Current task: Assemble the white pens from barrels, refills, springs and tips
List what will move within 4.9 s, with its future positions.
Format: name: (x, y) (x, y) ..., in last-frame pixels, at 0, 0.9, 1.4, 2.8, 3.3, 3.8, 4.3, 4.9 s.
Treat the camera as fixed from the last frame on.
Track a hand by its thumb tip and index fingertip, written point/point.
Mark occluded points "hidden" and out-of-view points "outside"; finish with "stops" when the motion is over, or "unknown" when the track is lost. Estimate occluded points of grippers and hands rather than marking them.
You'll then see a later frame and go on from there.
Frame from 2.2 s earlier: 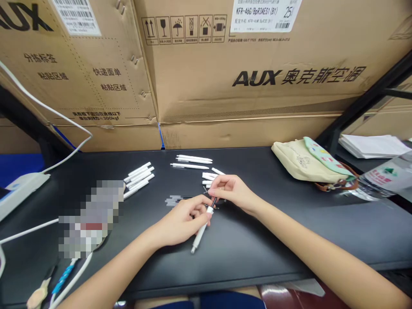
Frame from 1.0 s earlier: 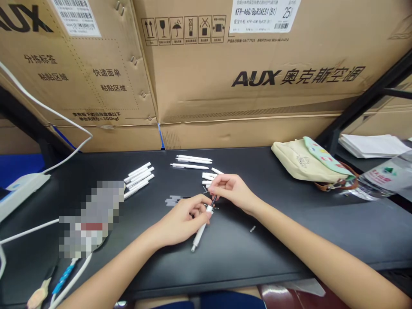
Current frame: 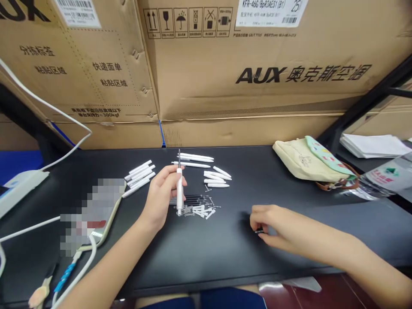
white pen barrel with clip: (180, 191) (182, 201) (183, 206) (199, 204) (200, 204) (201, 206) (200, 207) (204, 208)
thin black ink refill: (179, 160) (188, 165) (199, 175) hidden hidden hidden hidden hidden
small metal spring: (259, 231) (225, 203) stops
white tapered pen tip: (222, 172) (220, 173) (228, 159) (226, 187) (226, 194) (224, 199) stops
left hand: (184, 173)/(184, 170) (189, 180)/(191, 177) (198, 186)/(199, 186) (217, 202)/(212, 205) (215, 205)/(213, 209) (217, 207)/(214, 210) (216, 207)/(214, 211) (221, 205)/(218, 217)
right hand: (266, 235)/(262, 239) (224, 172)/(224, 174) (228, 158)/(229, 163) (219, 194)/(218, 188) (222, 202)/(221, 200) (222, 201)/(225, 207) (219, 195)/(228, 212) (225, 209)/(224, 206)

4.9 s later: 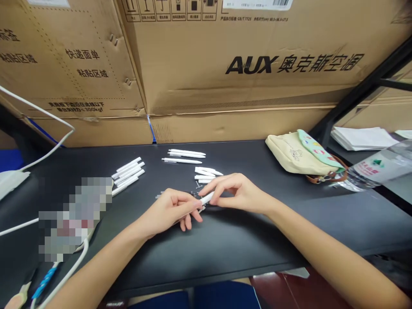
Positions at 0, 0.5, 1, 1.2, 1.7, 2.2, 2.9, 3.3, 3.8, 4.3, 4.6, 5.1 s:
white pen barrel with clip: (191, 207) (192, 209) (180, 221) (178, 223) (182, 220) (179, 217) stops
small metal spring: (214, 201) (214, 201) (214, 201) (214, 201) (214, 201) (214, 201) (215, 198) (213, 184) (208, 192) (205, 197) (208, 187) (207, 188)
white tapered pen tip: (209, 197) (209, 201) (211, 201) (210, 202) (211, 196) (231, 161) (225, 192) (232, 180) (230, 184) (221, 193) (234, 169) (223, 174)
left hand: (206, 204)/(205, 216) (206, 207)/(204, 216) (206, 204)/(205, 222) (205, 204)/(204, 222) (207, 206)/(204, 216) (199, 198)/(204, 198) (199, 196)/(201, 197) (202, 199)/(203, 200) (202, 200)/(204, 201) (202, 202)/(204, 203) (201, 197)/(202, 197) (200, 197)/(202, 197)
right hand: (211, 208)/(210, 204) (212, 200)/(213, 198) (219, 206)/(222, 204) (218, 206)/(219, 198) (214, 205)/(207, 196) (230, 157)/(234, 163) (217, 197)/(221, 203) (213, 186)/(213, 187) (211, 188)/(210, 191) (206, 200)/(202, 197) (222, 162)/(216, 165) (219, 167)/(214, 175)

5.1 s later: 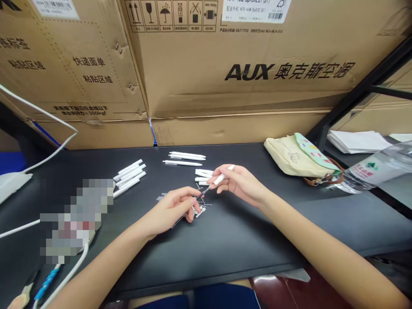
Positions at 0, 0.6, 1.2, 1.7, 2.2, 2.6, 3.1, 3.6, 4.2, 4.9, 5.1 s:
white pen barrel with clip: (180, 218) (182, 217) (184, 217) (186, 216) (192, 209) (193, 208) (192, 206) (191, 211) (194, 211) (193, 204) (192, 201)
white tapered pen tip: (223, 176) (220, 180) (219, 184) (216, 187) (212, 192) (212, 195) (211, 193) (209, 199) (208, 201) (207, 197) (208, 191)
left hand: (201, 198)/(202, 198) (201, 200)/(203, 200) (202, 203)/(204, 203) (202, 201)/(204, 201) (204, 205)/(205, 205) (206, 204)/(205, 207) (204, 204)/(204, 204) (203, 211)/(205, 213) (206, 212)/(207, 214) (206, 204)/(207, 203) (204, 203)/(206, 204)
right hand: (219, 169)/(215, 177) (214, 173)/(209, 182) (214, 170)/(207, 185) (211, 175)/(202, 186) (203, 199)/(207, 197) (205, 201)/(207, 198) (210, 200)/(207, 194) (207, 201)/(204, 199) (207, 202)/(206, 197) (209, 195)/(212, 202) (208, 196)/(208, 199)

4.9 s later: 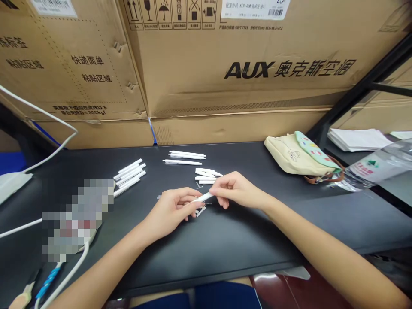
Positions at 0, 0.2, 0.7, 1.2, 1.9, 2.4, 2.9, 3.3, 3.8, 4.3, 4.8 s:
white pen barrel with clip: (192, 203) (192, 200) (189, 204) (187, 202) (180, 175) (179, 179) (177, 177) stops
left hand: (206, 203)/(207, 202) (203, 202)/(206, 202) (201, 203)/(204, 203) (201, 203)/(200, 203) (175, 171)/(172, 170) (173, 171)/(165, 170) (172, 171)/(161, 168) (173, 171)/(162, 171) (173, 171)/(163, 171) stops
right hand: (208, 193)/(212, 201) (208, 195)/(208, 198) (206, 199)/(204, 195) (204, 195)/(202, 193) (207, 200)/(206, 198) (203, 205)/(200, 205) (205, 198)/(203, 197) (204, 199)/(201, 197) (202, 203)/(199, 199) (201, 206)/(198, 200) (201, 207)/(197, 200)

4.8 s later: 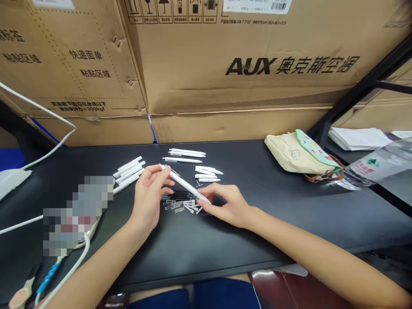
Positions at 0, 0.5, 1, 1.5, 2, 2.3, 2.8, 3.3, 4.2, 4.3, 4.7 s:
white pen barrel with clip: (176, 177) (179, 172) (205, 148) (194, 158) (177, 156) stops
white tapered pen tip: (201, 197) (209, 177) (230, 147) (214, 159) (195, 158) stops
small white plunger piece: hidden hidden hidden hidden hidden hidden hidden (204, 213) (214, 180) (210, 184) (206, 187)
translucent push button: hidden hidden hidden hidden hidden hidden hidden (183, 211) (204, 185) (201, 187) (201, 189)
left hand: (174, 168)/(165, 169) (174, 167)/(167, 173) (165, 167)/(161, 174) (163, 166)/(157, 173) (188, 183)/(182, 188) (164, 173)/(161, 162) (174, 198)/(174, 199) (184, 218)/(183, 216) (204, 188)/(203, 186) (202, 189)/(202, 188) (203, 191)/(202, 190)
right hand: (201, 204)/(197, 198) (208, 184)/(209, 181) (234, 149)/(230, 148) (215, 161)/(212, 160) (200, 160)/(196, 162) (207, 162)/(205, 165) (204, 208)/(205, 206) (208, 214)/(206, 216) (217, 180)/(214, 178) (215, 182)/(212, 179) (211, 186)/(207, 182)

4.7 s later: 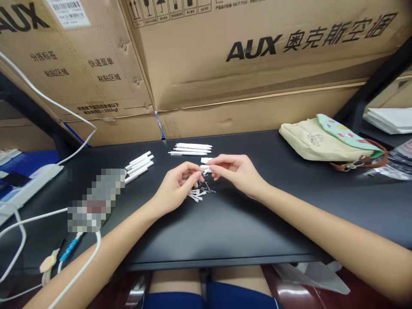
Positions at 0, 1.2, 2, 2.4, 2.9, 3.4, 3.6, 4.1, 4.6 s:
small white plunger piece: (205, 171) (206, 173) (207, 176) (206, 175) (204, 174) (211, 168) (211, 167) (213, 161) (210, 166)
translucent push button: (201, 173) (206, 179) (206, 182) (206, 181) (203, 178) (209, 176) (209, 175) (210, 170) (208, 174)
white pen barrel with clip: (136, 175) (136, 175) (136, 175) (136, 175) (136, 175) (143, 174) (146, 173) (199, 192) (205, 199)
left hand: (203, 175)/(203, 175) (209, 180)/(209, 182) (210, 181)/(211, 185) (210, 182)/(209, 185) (208, 179)/(206, 182) (149, 172)/(145, 170) (146, 173)/(142, 176) (203, 179)/(204, 184) (209, 186)/(212, 191)
right hand: (209, 168)/(207, 167) (208, 171)/(206, 172) (207, 173)/(206, 172) (206, 174)/(209, 175) (204, 180)/(208, 174) (210, 167)/(216, 166) (210, 167)/(216, 166) (214, 163)/(217, 162) (211, 170)/(214, 168)

